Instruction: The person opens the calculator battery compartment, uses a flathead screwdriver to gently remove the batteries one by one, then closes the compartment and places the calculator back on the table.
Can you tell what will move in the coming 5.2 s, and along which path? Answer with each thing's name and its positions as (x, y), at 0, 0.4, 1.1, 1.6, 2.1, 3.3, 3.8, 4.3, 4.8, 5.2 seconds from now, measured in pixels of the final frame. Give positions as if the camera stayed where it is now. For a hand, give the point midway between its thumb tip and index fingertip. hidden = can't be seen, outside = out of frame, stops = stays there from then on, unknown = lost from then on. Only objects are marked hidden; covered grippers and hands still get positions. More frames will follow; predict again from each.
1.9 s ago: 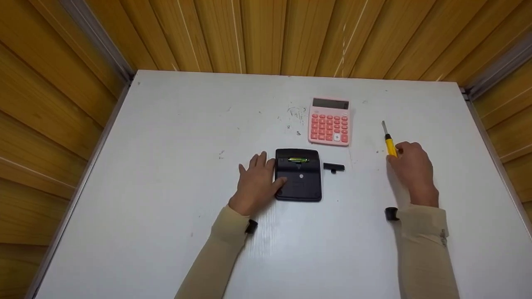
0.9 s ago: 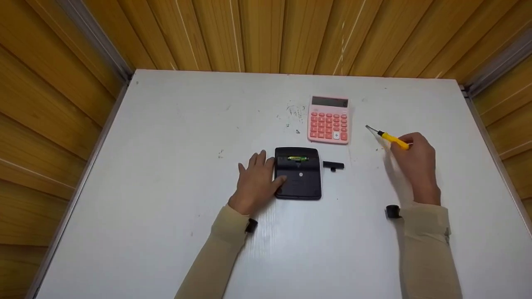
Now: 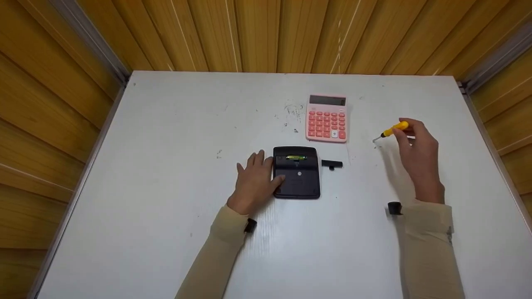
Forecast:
yellow-handled flathead screwdriver: (391, 131) (390, 134) (388, 134) (377, 133) (355, 135) (324, 147) (328, 146) (335, 146) (327, 147) (322, 147)
right hand: (402, 127) (400, 129) (397, 130) (389, 131) (368, 134) (335, 147) (342, 144) (351, 144) (339, 147) (330, 148)

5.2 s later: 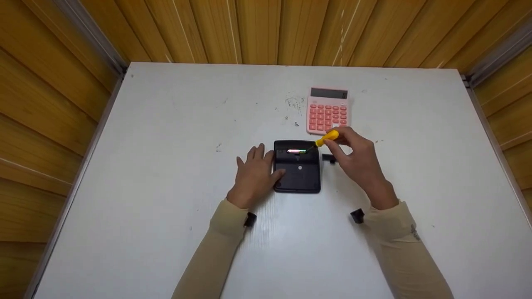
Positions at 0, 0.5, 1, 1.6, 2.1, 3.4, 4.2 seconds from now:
yellow-handled flathead screwdriver: (323, 140) (331, 139) (335, 138) (330, 140) (329, 140) (391, 121) (397, 124)
right hand: (331, 141) (345, 136) (351, 135) (343, 140) (342, 139) (407, 121) (412, 123)

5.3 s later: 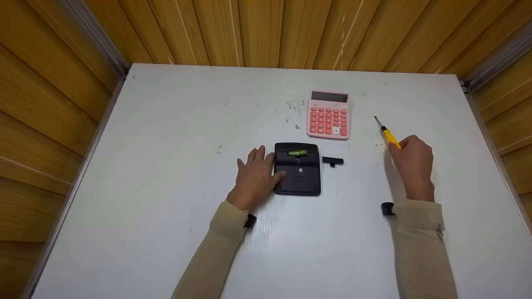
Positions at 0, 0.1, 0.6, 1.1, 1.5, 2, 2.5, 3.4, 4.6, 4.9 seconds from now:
right hand: (399, 149) (398, 150) (397, 153) (396, 155) (397, 151) (391, 138) (376, 138) (353, 141) (329, 145) (323, 147)

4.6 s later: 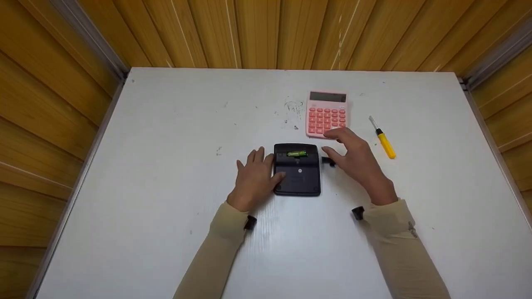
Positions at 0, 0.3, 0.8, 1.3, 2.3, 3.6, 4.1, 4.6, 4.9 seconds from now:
right hand: (328, 145) (322, 147) (318, 149) (308, 154) (303, 156) stops

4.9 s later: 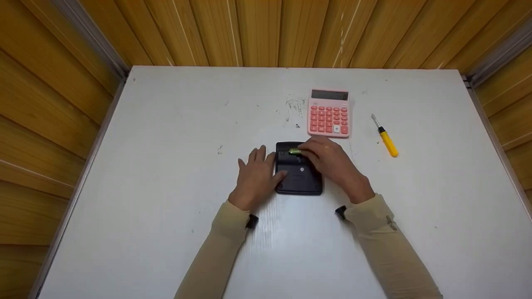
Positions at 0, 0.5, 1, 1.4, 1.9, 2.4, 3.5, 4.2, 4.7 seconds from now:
green battery: (297, 151) (293, 148) (286, 139) (277, 131) (262, 122) (249, 123) (244, 118) stops
right hand: (305, 153) (300, 150) (293, 141) (284, 133) (269, 124) (256, 123) (251, 117) stops

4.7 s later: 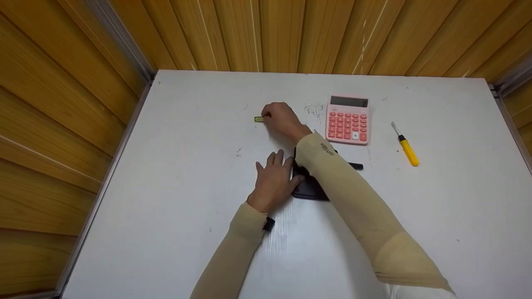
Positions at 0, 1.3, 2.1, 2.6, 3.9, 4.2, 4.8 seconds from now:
right hand: (267, 119) (271, 122) (284, 119) (291, 120) (318, 139) (333, 143) (352, 152)

